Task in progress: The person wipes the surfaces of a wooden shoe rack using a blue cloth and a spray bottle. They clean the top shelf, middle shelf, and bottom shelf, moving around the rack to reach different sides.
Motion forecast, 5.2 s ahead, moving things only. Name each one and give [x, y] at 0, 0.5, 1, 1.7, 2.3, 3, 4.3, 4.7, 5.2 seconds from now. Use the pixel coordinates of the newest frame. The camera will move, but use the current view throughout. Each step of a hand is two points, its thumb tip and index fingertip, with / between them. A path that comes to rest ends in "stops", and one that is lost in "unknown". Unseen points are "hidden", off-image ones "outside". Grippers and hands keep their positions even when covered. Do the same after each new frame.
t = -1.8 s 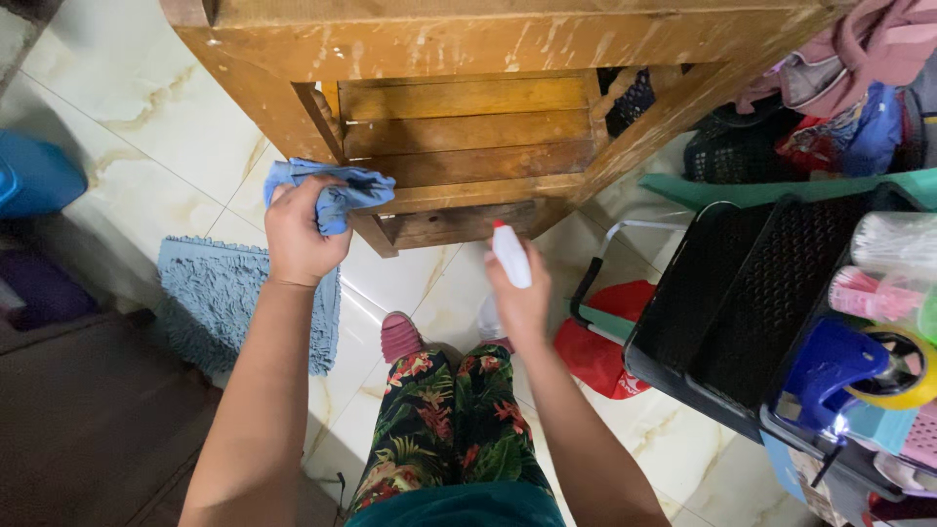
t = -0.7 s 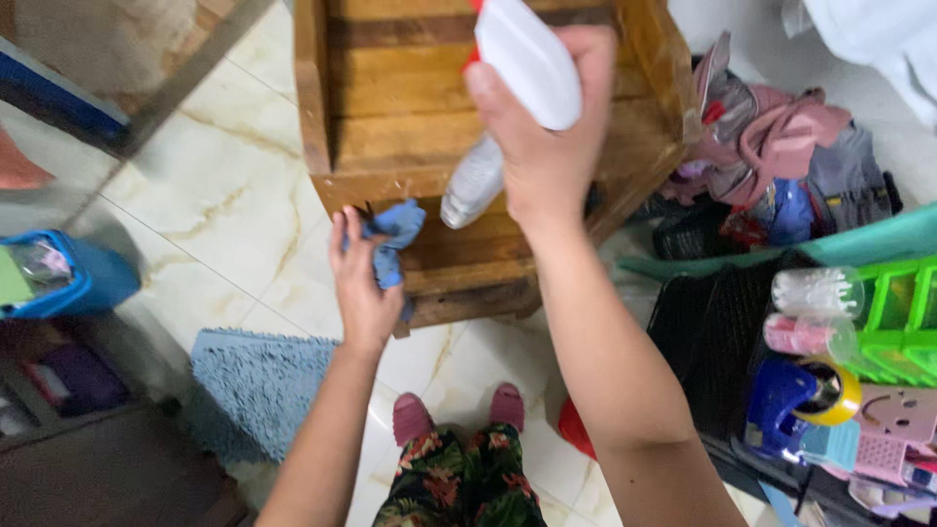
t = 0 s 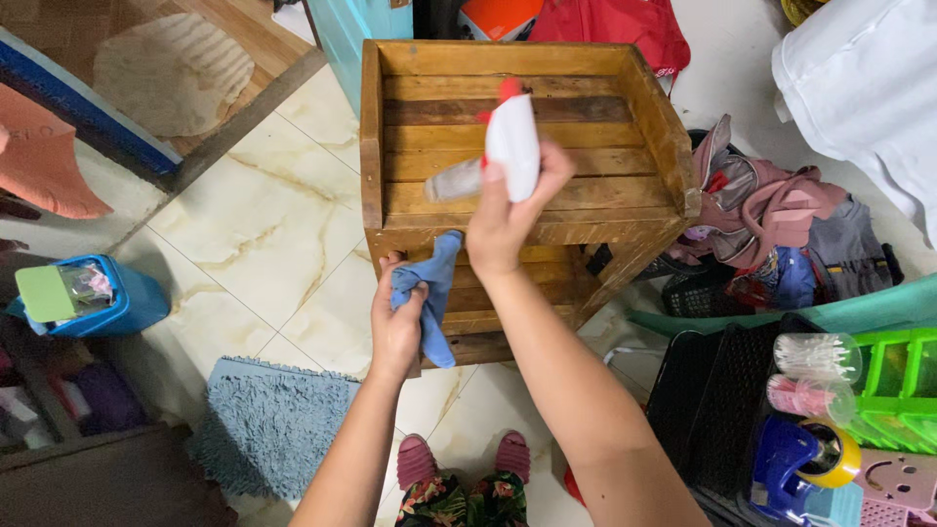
spray bottle with red and white trigger: [486, 161] [442, 156] [411, 160] stops
blue cloth: [430, 290] [424, 297] [425, 330] [533, 271] [451, 278] [476, 271] [420, 288] [410, 296] [437, 291]
left hand: [423, 285]/[417, 264] [427, 287]/[422, 263] [435, 319]/[449, 284] [393, 265]/[374, 235] [388, 259]/[369, 232] [388, 255]/[367, 226] [373, 256]/[349, 239] stops
right hand: [487, 165]/[528, 147] [439, 216]/[470, 187] [446, 323]/[455, 285] [517, 290]/[521, 267] [436, 299]/[429, 276] [460, 280]/[452, 263] [384, 273]/[378, 270] [381, 257]/[376, 257] [405, 259]/[408, 270]

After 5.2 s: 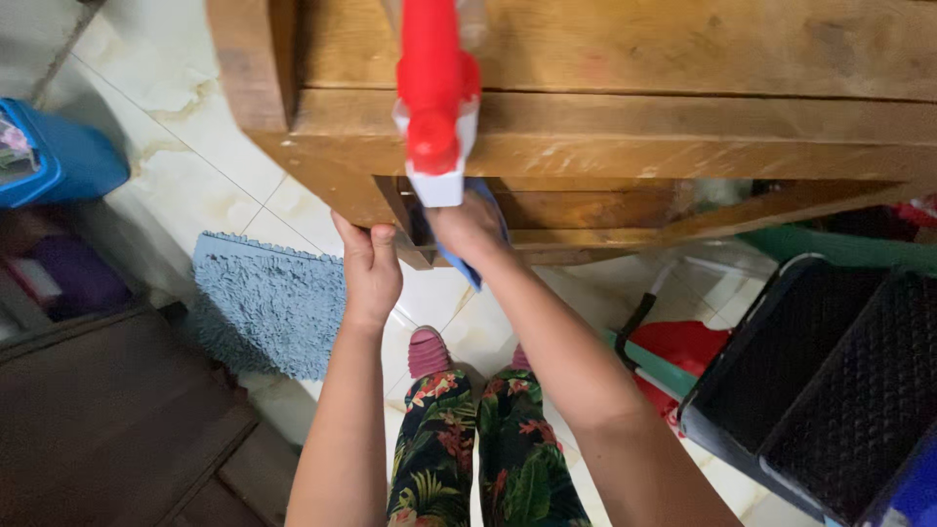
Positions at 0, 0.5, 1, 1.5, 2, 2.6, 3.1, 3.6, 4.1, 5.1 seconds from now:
blue cloth: [471, 234] [466, 216] [462, 198] [513, 216] [633, 201] [704, 236] [714, 194] [579, 184] [522, 201] [632, 132]
wooden shoe rack: [556, 139] [556, 139] [556, 139] [556, 139] [556, 139] [579, 134] [563, 146] [571, 126] stops
left hand: [387, 217]/[353, 185] [380, 212]/[350, 180] [385, 215]/[352, 182] [388, 208]/[350, 175] [391, 213]/[351, 180] [408, 230]/[364, 201] [434, 244]/[383, 218] [432, 242]/[405, 214] [446, 260]/[403, 227] [455, 235]/[422, 253]
right hand: [427, 192]/[432, 203] [392, 151]/[381, 152] [442, 216]/[425, 192] [486, 239]/[475, 208] [599, 210]/[614, 175] [698, 259]/[743, 237] [716, 214]/[755, 189] [551, 216]/[549, 186] [494, 230]/[496, 205] [582, 125]/[600, 105]

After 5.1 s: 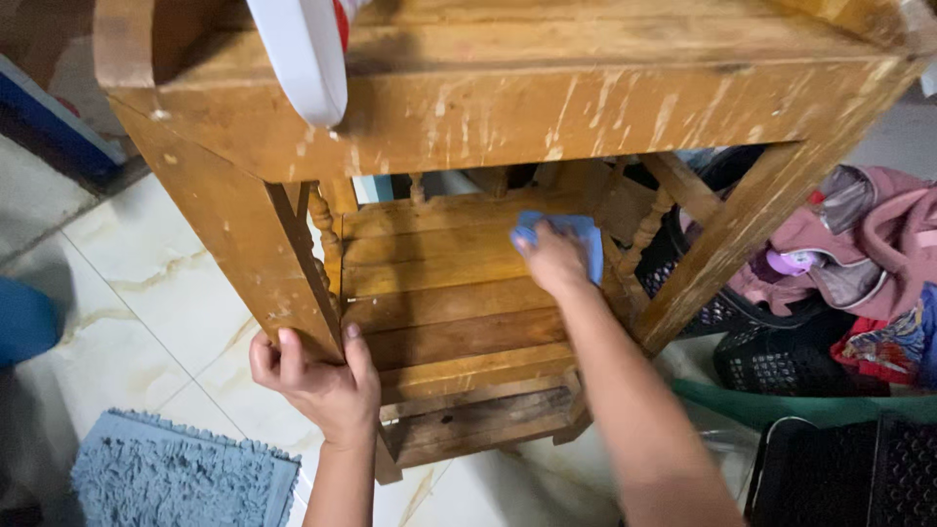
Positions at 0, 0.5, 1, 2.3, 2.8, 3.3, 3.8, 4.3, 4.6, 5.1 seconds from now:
blue cloth: [564, 242] [488, 224] [385, 217] [562, 315] [599, 351] [728, 258] [767, 246] [643, 323] [706, 270] [635, 338]
left hand: [349, 327]/[283, 333] [345, 318]/[278, 324] [344, 319]/[280, 313] [337, 331]/[264, 335] [347, 342]/[282, 348] [332, 352]/[266, 368] [344, 368]/[267, 377] [568, 230]/[594, 142] [569, 227]/[603, 157] [575, 228]/[603, 160]
right hand: [512, 233]/[531, 217] [455, 247]/[463, 239] [337, 233]/[344, 223] [506, 322]/[521, 298] [562, 386]/[570, 358] [671, 298]/[706, 279] [688, 276]/[732, 267] [612, 346]/[634, 321] [662, 278]/[698, 269] [627, 339]/[662, 318]

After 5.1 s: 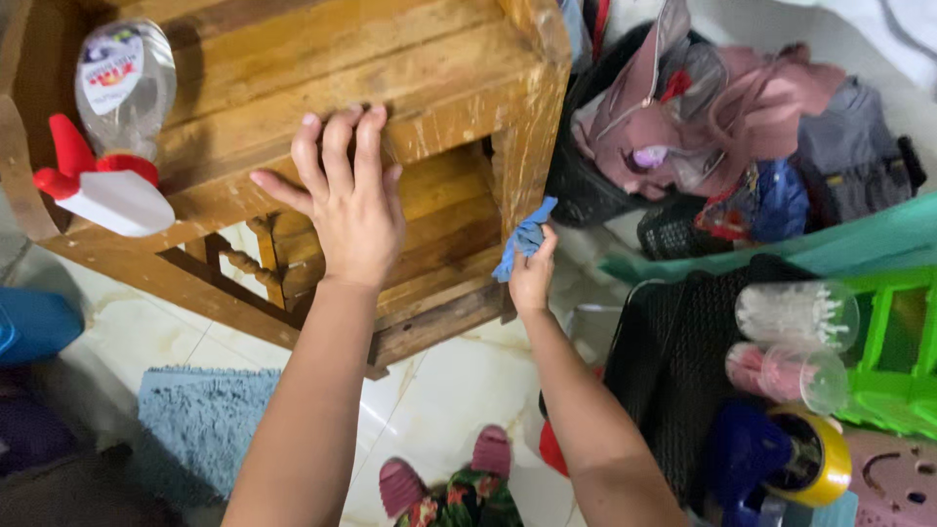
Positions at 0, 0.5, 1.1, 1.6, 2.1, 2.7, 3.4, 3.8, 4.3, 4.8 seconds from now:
blue cloth: [526, 239] [527, 168] [533, 124] [518, 251] [538, 122] [523, 183] [513, 130] [520, 117] [512, 161] [503, 199]
left hand: [392, 169]/[377, 117] [389, 174]/[376, 119] [388, 176]/[374, 121] [385, 178]/[374, 124] [389, 177]/[374, 129] [386, 176]/[373, 126] [383, 177]/[372, 127] [378, 177]/[365, 125] [373, 173]/[354, 116] [374, 177]/[355, 127]
right hand: [520, 240]/[544, 216] [521, 183]/[542, 152] [499, 151]/[532, 122] [499, 269]/[503, 248] [500, 153]/[522, 129] [501, 207]/[527, 178] [460, 177]/[467, 151] [483, 159]/[498, 121] [482, 207]/[490, 170] [469, 226]/[496, 197]

